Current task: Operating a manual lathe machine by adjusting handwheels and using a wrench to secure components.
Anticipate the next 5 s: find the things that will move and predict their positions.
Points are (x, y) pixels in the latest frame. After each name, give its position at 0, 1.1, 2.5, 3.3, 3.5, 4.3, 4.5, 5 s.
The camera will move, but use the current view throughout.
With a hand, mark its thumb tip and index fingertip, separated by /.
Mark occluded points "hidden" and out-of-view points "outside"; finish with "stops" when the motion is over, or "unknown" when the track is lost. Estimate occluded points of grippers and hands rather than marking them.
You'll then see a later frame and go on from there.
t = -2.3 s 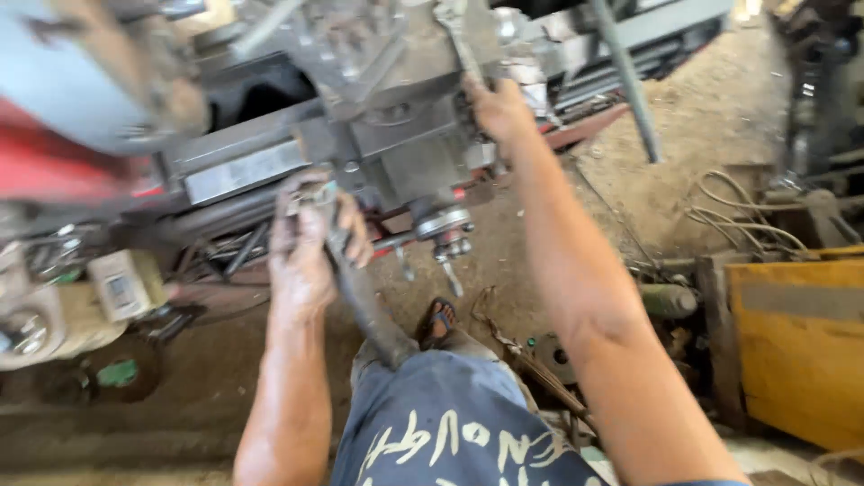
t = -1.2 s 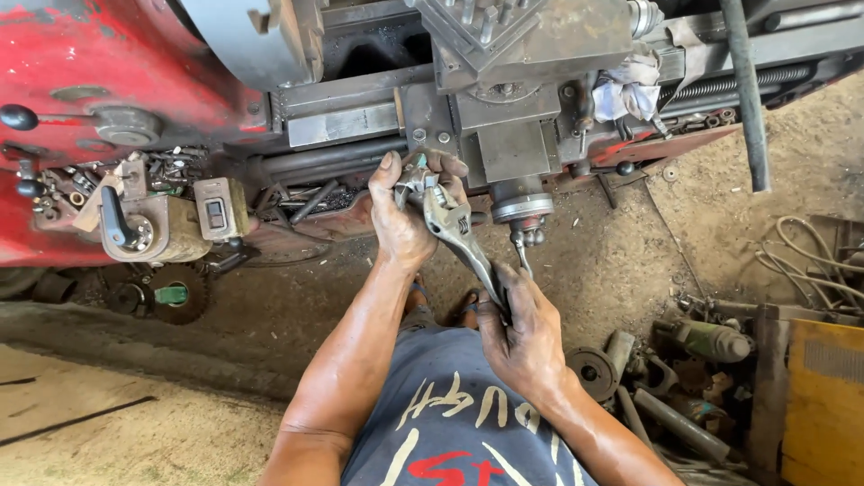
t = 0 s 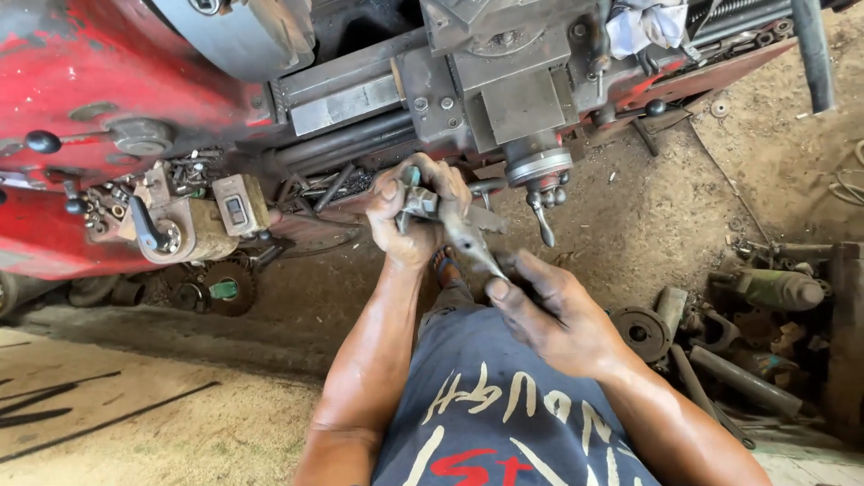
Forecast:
adjustable wrench: (481, 259) (529, 250) (514, 236) (513, 239) (512, 240) (500, 258) (482, 253) (495, 246)
long dark steel tool holder: (456, 212) (474, 217) (468, 217) (461, 219) (459, 220) (451, 220) (438, 216) (424, 208)
small lathe cutting bit: (412, 181) (469, 202) (470, 205) (460, 204) (457, 205) (438, 200) (423, 193) hidden
left hand: (399, 186)/(446, 199) (483, 213)/(466, 223) (479, 212)/(474, 224) (471, 213)/(467, 219) (468, 212)/(466, 220) (445, 207)/(453, 215) (429, 197)/(440, 209) (410, 186)/(427, 199)
right hand: (497, 284)/(483, 283) (521, 265)/(543, 271) (504, 251)/(524, 253) (508, 251)/(528, 250) (506, 248)/(518, 249) (514, 301)/(516, 303) (494, 292)/(497, 295) (519, 282)/(511, 301)

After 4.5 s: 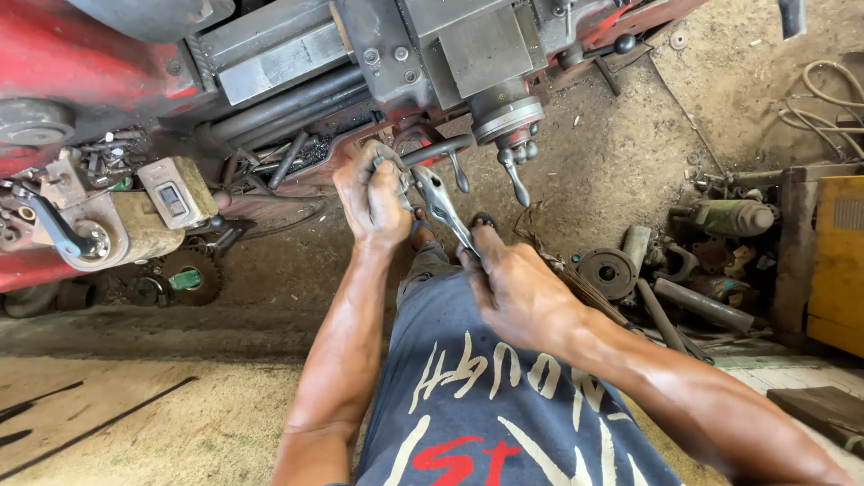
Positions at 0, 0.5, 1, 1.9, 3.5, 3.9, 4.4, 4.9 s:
adjustable wrench: (454, 223) (468, 217) outside outside outside outside outside (677, 56)
long dark steel tool holder: (401, 186) (384, 181) (430, 92) outside outside outside outside outside
small lathe cutting bit: (381, 162) hidden hidden hidden hidden hidden outside outside
left hand: (389, 166)/(402, 178) (364, 157)/(385, 170) outside outside outside outside outside outside
right hand: (470, 265)/(473, 267) (498, 256)/(490, 276) outside outside outside (590, 39)/(577, 17) (854, 17)/(849, 61) (683, 101)/(689, 118)

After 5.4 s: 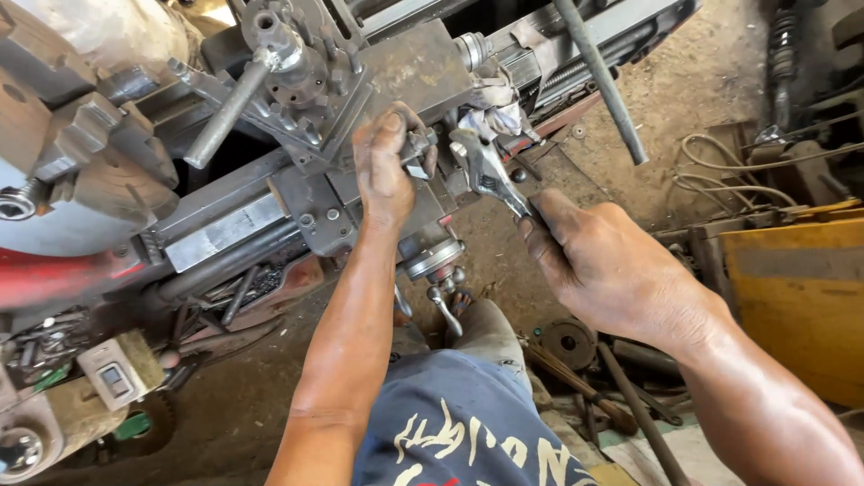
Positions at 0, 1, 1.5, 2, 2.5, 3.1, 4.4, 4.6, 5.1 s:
adjustable wrench: (517, 204) (623, 129) (556, 136) (527, 130) (506, 101) (494, 98) (472, 105) (461, 113) (431, 64)
long dark steel tool holder: (420, 149) (455, 164) (468, 120) (463, 113) (396, 107) (411, 119) (430, 100) (434, 106) (435, 167)
small lathe cutting bit: (416, 171) hidden hidden hidden hidden hidden hidden hidden (385, 181)
left hand: (399, 123)/(420, 143) (561, 123)/(533, 114) (452, 101)/(469, 118) (443, 80)/(474, 74) (422, 68)/(418, 94) (409, 63)/(409, 96) (447, 58)/(435, 57) (414, 78)/(415, 55) (360, 146)/(392, 148)
right hand: (531, 239)/(547, 239) (622, 152)/(626, 167) (603, 171)/(593, 155) (580, 161)/(570, 152) (581, 133)/(585, 133) (573, 108)/(559, 99) (477, 133)/(484, 131) (467, 129)/(480, 136) (452, 82)/(451, 68)

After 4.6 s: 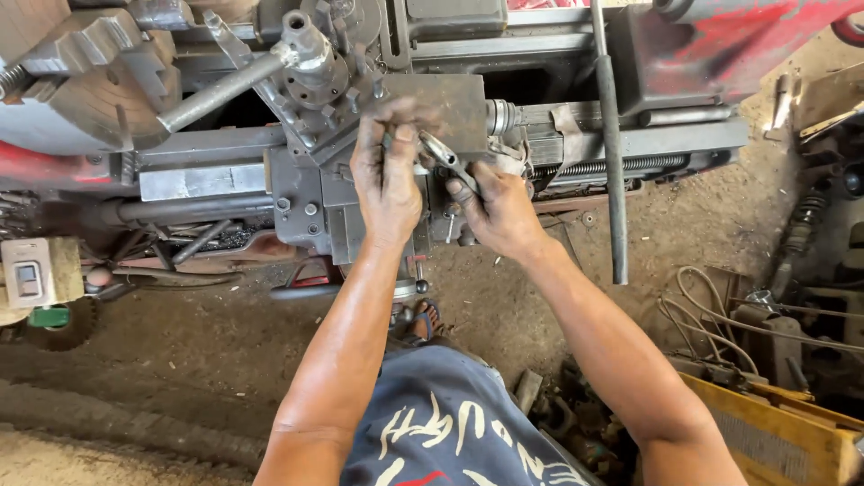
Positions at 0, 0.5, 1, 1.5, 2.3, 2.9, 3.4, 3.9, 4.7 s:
adjustable wrench: (458, 170) (456, 106) (487, 101) stops
long dark steel tool holder: (419, 161) (399, 217) (419, 274) (411, 303) (432, 339) (405, 326) (79, 424) (200, 335) (259, 253)
small lathe cutting bit: hidden (343, 211) (382, 237) (388, 234) hidden hidden hidden hidden hidden
left hand: (407, 129)/(420, 106) (331, 168)/(364, 182) (359, 188)/(405, 171) (351, 203)/(413, 209) (366, 232)/(464, 217) (341, 238)/(391, 255) outside/(37, 392) (120, 332)/(171, 313) (169, 360)/(139, 341)
right hand: (456, 188)/(467, 199) (467, 135)/(472, 122) (392, 224)/(415, 233) (406, 274)/(394, 261) (429, 294)/(394, 280) (311, 294)/(277, 262) (252, 451)/(256, 408) (241, 370)/(268, 354) (265, 268)/(278, 260)

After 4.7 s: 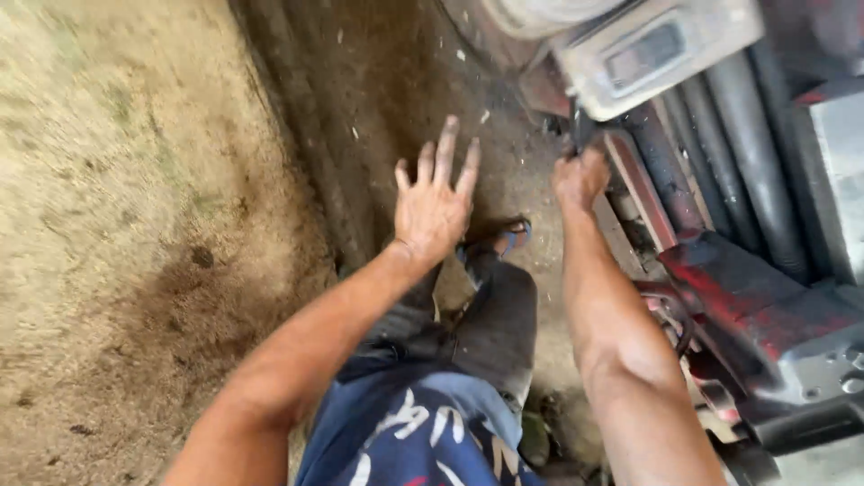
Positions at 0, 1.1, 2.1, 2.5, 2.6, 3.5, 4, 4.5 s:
small lathe cutting bit: hidden hidden (407, 255) (687, 426) (739, 484) outside hidden hidden
left hand: (465, 198)/(470, 143) (402, 200)/(403, 194) (389, 272)/(399, 260) (664, 395)/(658, 400) (725, 447)/(704, 453) outside outside outside
right hand: (564, 154)/(577, 158) (469, 199)/(473, 193) (417, 254)/(426, 261) (702, 465)/(699, 474) outside outside outside outside

